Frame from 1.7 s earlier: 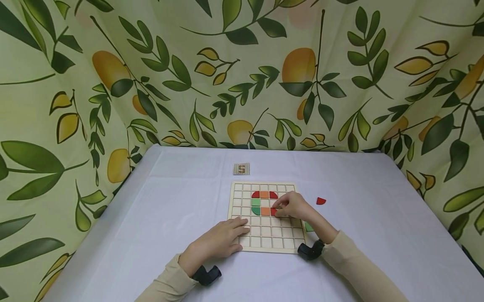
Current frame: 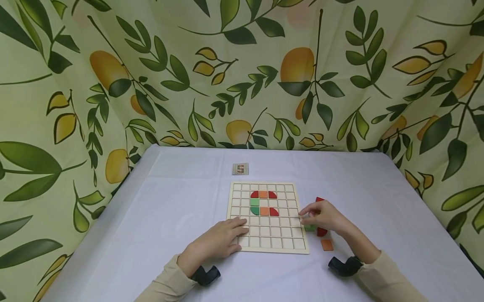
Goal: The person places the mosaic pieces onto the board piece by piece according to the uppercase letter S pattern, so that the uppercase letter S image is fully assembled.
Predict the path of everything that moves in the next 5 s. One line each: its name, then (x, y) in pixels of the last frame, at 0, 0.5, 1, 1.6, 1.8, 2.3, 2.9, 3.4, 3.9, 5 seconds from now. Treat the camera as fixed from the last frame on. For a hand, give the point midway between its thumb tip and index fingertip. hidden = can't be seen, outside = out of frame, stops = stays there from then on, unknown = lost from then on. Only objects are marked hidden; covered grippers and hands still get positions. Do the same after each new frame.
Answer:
light green square tile: (309, 227) (309, 227) (309, 227) (309, 226) (309, 226) (309, 223) (300, 222) (294, 222) (287, 222) (278, 220)
right hand: (304, 223) (311, 227) (313, 230) (314, 229) (314, 230) (314, 227) (306, 227) (299, 226) (292, 226) (282, 224)

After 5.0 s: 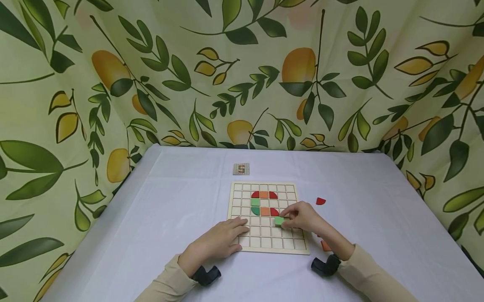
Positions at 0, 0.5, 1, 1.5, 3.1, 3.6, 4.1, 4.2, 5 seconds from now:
right hand: (283, 225) (281, 224) (281, 224) (280, 225) (295, 225) (307, 226) (316, 228) (318, 229) (325, 236)

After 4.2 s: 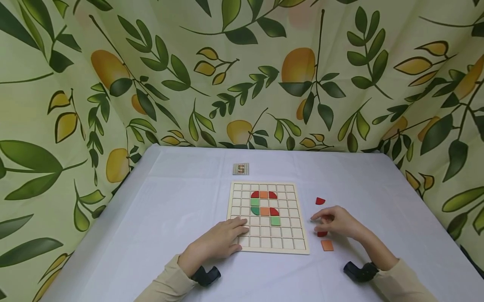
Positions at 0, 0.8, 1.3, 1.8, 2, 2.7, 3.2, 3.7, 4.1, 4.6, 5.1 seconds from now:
red quarter-circle tile: (321, 234) (321, 233) (321, 233) (318, 229) (316, 229) (302, 230) (293, 231) (285, 232) (281, 232) (278, 232) (276, 231)
right hand: (318, 229) (325, 236) (325, 236) (322, 234) (320, 233) (305, 232) (295, 234) (287, 234) (284, 235) (280, 235) (277, 235)

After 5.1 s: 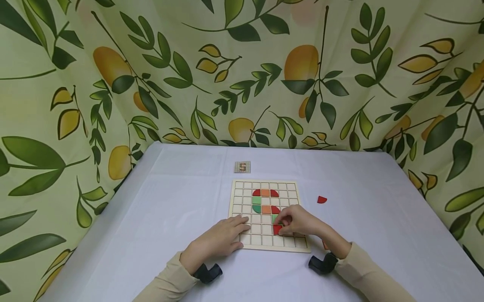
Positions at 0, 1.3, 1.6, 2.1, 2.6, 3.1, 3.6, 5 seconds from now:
right hand: (279, 233) (284, 229) (289, 231) (299, 233) (311, 237) (323, 239) (332, 245) (335, 248)

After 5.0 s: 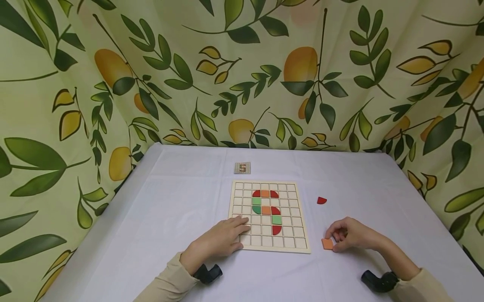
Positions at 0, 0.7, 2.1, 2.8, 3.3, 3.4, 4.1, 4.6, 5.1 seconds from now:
orange square tile: (327, 244) (319, 237) (300, 227) (291, 225) (285, 225) (283, 225) (275, 225) (270, 226) (268, 228)
right hand: (335, 249) (325, 241) (305, 231) (296, 230) (289, 230) (288, 230) (280, 229) (275, 231) (273, 232)

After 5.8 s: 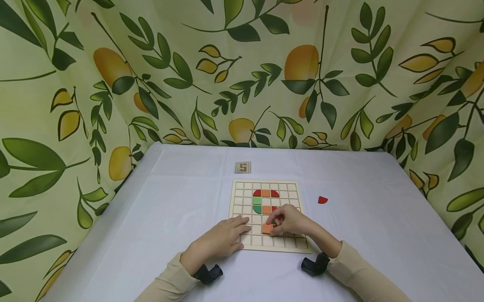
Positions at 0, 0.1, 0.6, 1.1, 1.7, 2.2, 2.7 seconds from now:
right hand: (271, 233) (271, 232) (272, 234) (276, 230) (288, 221) (301, 213) (309, 207)

